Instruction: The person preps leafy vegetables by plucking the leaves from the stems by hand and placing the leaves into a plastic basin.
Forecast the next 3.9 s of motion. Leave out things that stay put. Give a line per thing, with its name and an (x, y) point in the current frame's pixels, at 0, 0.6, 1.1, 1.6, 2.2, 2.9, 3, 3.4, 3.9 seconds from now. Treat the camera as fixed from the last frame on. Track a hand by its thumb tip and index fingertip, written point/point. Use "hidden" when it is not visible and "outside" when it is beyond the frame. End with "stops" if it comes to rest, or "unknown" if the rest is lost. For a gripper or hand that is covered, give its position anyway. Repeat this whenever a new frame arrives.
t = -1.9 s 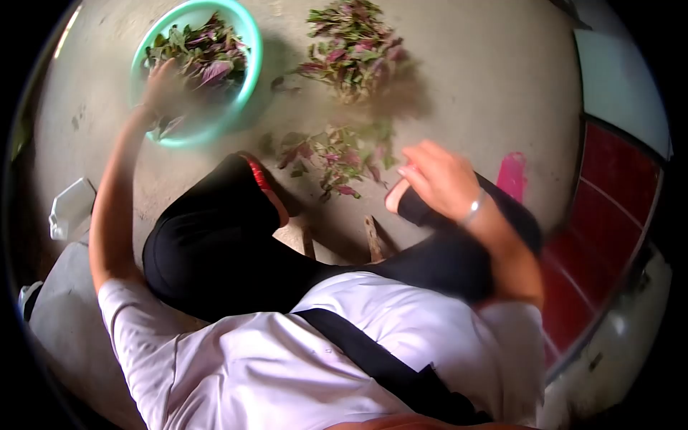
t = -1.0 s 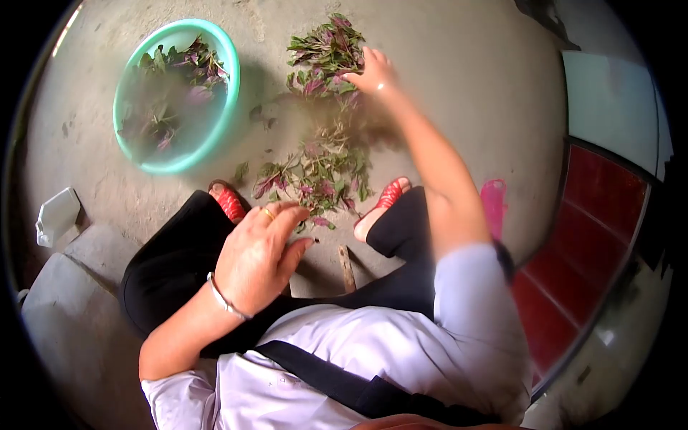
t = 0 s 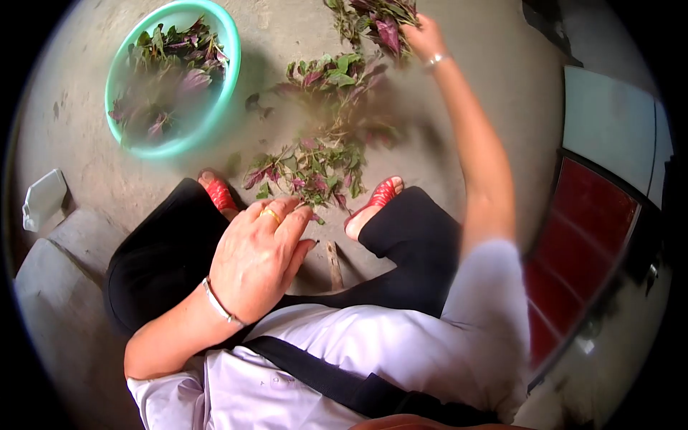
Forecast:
bunch of green and purple amaranth: (376, 19) (296, 97) (267, 114) hidden hidden hidden hidden hidden hidden
amaranth sprig with mostly green leaves: hidden hidden hidden hidden (301, 133) (382, 294) (385, 291) (398, 262) (409, 274)
left hand: (302, 246)/(307, 213) (309, 295)/(315, 273) (283, 286)/(291, 256) (283, 286)/(289, 256) (283, 275)/(283, 251) (328, 309)/(342, 293) (331, 315)/(345, 292) (345, 280)/(353, 266) (346, 286)/(355, 256)
right hand: (399, 24)/(396, 19) (292, 126)/(310, 110) (297, 122)/(299, 125) (298, 125)/(300, 121) (303, 129)/(302, 128) (380, 301)/(388, 302) (382, 291)/(389, 292) (391, 275)/(388, 261) (395, 282)/(401, 283)

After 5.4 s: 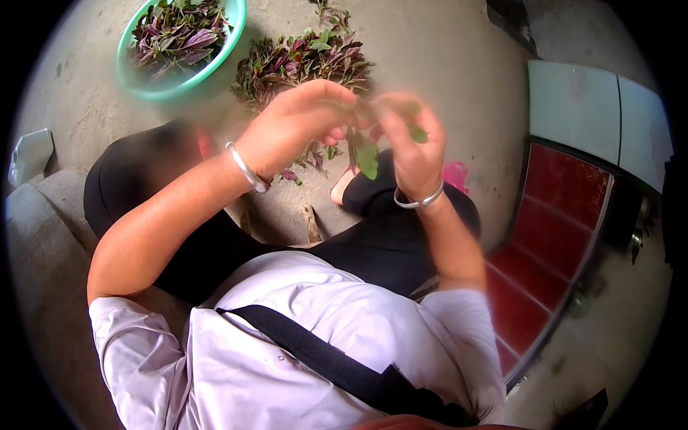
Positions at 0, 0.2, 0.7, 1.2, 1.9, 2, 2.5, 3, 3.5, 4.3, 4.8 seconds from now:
amaranth sprig with mostly green leaves: (368, 120) (367, 123) (362, 120) (356, 111) (372, 107) (370, 105) (368, 101) (367, 98) (321, 75) hidden hidden
left hand: (346, 109)/(354, 106) (356, 118)/(357, 111) (339, 103)/(349, 106) (298, 73)/(314, 70) (345, 127)/(351, 112) (345, 129)/(347, 122) (340, 122)/(344, 126) (337, 105)/(342, 109) (308, 97)/(316, 99) (280, 67)/(277, 58) (188, 9)/(180, 5)
right hand: (383, 110)/(378, 104) (379, 111)/(373, 107) (380, 111)/(372, 107) (391, 106)/(382, 101) (405, 98)/(392, 105) (404, 100)/(387, 106) (370, 110)/(362, 105) (372, 104)/(366, 104) (417, 92)/(418, 85) (331, 126)/(337, 101) (290, 98)/(289, 96)

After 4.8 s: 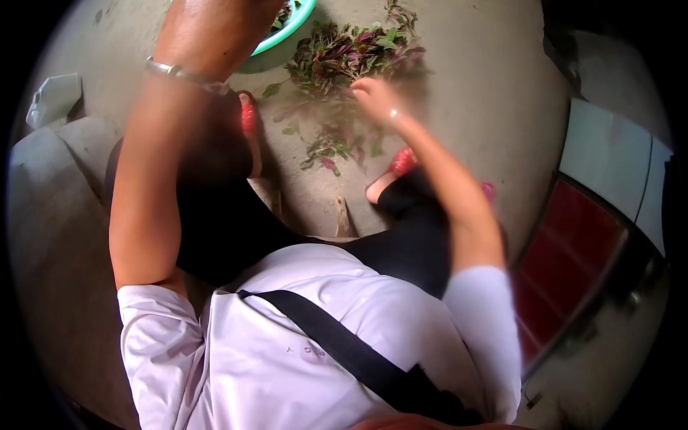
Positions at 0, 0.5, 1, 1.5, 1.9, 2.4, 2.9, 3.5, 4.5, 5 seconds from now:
amaranth sprig with large purple and green leaves: hidden hidden (370, 71) (453, 90) (460, 87) (519, 115) (491, 101) (498, 107) (508, 120) (488, 102)
left hand: outside outside (326, 12)/(324, 0) (429, 141)/(429, 129) (431, 129)/(429, 126) (390, 137)/(409, 113) (432, 133)/(433, 126) (445, 124)/(442, 126) (415, 89)/(413, 91) (437, 126)/(448, 103)
right hand: (354, 92)/(352, 89) (320, 77)/(327, 82) (382, 81)/(379, 87) (452, 129)/(452, 122) (446, 117)/(441, 113) (506, 126)/(496, 111) (483, 130)/(471, 105) (473, 133)/(471, 114) (490, 130)/(481, 116) (468, 133)/(462, 117)

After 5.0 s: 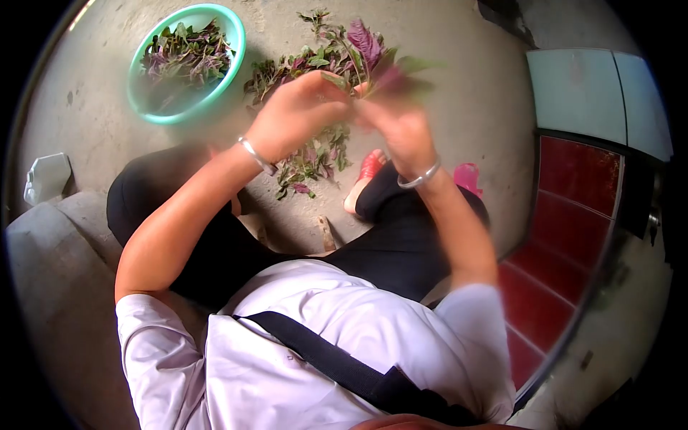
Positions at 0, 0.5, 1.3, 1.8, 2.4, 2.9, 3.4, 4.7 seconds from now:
amaranth sprig with large purple and green leaves: (376, 69) (360, 72) (346, 68) (334, 71) (327, 76) (315, 94) (306, 84) (298, 87)
left hand: (339, 109)/(346, 87) (339, 110)/(341, 108) (333, 106)/(341, 104) (331, 101)/(339, 100) (341, 119)/(340, 114) (339, 131)/(343, 111) (336, 114)/(347, 97) (318, 121)/(328, 113)
right hand: (364, 103)/(357, 92) (359, 102)/(353, 102) (357, 109)/(359, 90) (363, 111)/(365, 93) (347, 111)/(352, 102) (351, 122)/(359, 112) (356, 112)/(362, 93) (354, 116)/(356, 119)

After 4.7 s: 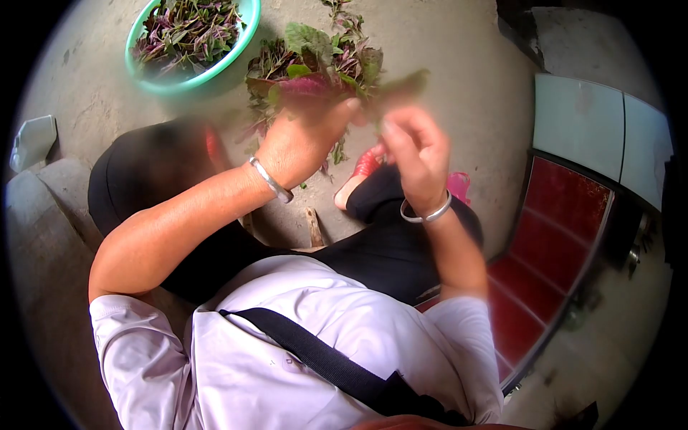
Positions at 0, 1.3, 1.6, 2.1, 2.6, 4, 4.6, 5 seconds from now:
left hand: (344, 123)/(356, 116) (363, 128)/(366, 111) (364, 126)/(366, 110) (344, 131)/(364, 107) (361, 143)/(371, 128) (346, 137)/(361, 125) (360, 132)/(361, 120) (361, 131)/(362, 125)
right hand: (386, 127)/(386, 129) (394, 119)/(397, 116) (396, 119)/(396, 119) (386, 127)/(390, 127) (382, 126)/(379, 124) (383, 123)/(382, 123) (387, 121)/(382, 121) (383, 124)/(376, 122)

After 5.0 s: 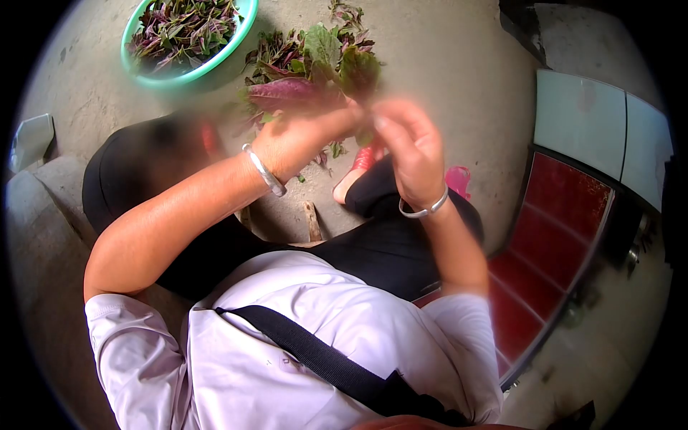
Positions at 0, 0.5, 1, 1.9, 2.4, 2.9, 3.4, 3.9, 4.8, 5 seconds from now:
amaranth sprig with large purple and green leaves: (320, 80) (321, 77) (325, 71) (350, 67) (351, 65) (317, 49) (334, 50) (336, 61) (340, 72) (331, 76)
left hand: (360, 125)/(360, 118) (359, 127)/(358, 118) (336, 100)/(345, 96) (351, 118)/(351, 122) (344, 102)/(343, 108) (320, 69)/(319, 69) (327, 77)/(328, 66) (334, 93)/(333, 65) (330, 101)/(342, 96) (330, 114)/(341, 107)
right hand: (382, 118)/(375, 115) (383, 116)/(380, 91) (397, 99)/(384, 93) (392, 104)/(388, 94) (392, 105)/(396, 99) (398, 112)/(400, 103) (406, 107)/(407, 98) (405, 104)/(408, 89) (423, 97)/(402, 94) (396, 105)/(377, 110)

